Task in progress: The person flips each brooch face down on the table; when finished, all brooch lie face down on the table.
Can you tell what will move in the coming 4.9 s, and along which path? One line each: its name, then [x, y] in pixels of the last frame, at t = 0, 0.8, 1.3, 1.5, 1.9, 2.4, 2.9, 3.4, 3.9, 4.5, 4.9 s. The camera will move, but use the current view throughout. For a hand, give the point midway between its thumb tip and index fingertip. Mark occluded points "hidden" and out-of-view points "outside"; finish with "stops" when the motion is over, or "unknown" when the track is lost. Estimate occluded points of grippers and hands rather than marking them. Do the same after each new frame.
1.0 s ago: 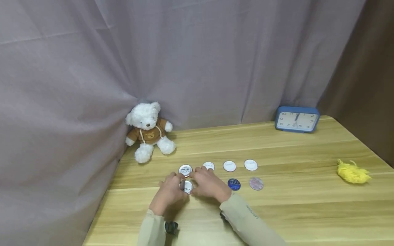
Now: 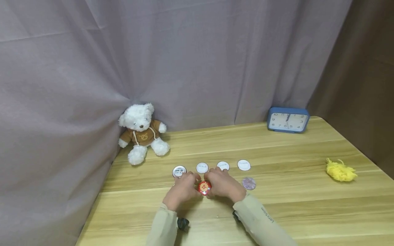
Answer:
left hand: [207, 189] [208, 191] [208, 187] [207, 186] [208, 182] [208, 181] [209, 183] [208, 187] [209, 187] [222, 182] [231, 186]
right hand: [214, 191] [215, 190] [213, 186] [210, 184] [211, 179] [211, 176] [212, 175] [214, 184] [214, 186] [229, 181] [238, 187]

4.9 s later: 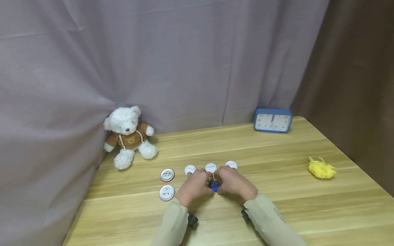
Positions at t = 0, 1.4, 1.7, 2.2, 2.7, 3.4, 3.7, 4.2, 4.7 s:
dark blue round brooch with white back: [214, 185] [210, 179] [210, 178] [210, 178] [211, 177] [213, 183] [212, 184] [212, 184] hidden
left hand: [219, 187] [215, 183] [211, 183] [211, 177] [214, 172] [217, 187] [217, 188] [217, 187] [229, 182]
right hand: [225, 187] [219, 182] [217, 178] [219, 176] [218, 178] [221, 186] [221, 187] [223, 186] [234, 180]

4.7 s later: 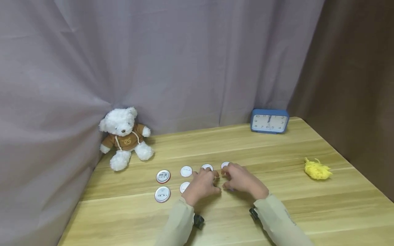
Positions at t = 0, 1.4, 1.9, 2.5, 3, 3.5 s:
left hand: [224, 183] [234, 188] [233, 187] [229, 180] [231, 178] [231, 183]
right hand: [229, 181] [239, 187] [235, 182] [240, 179] stops

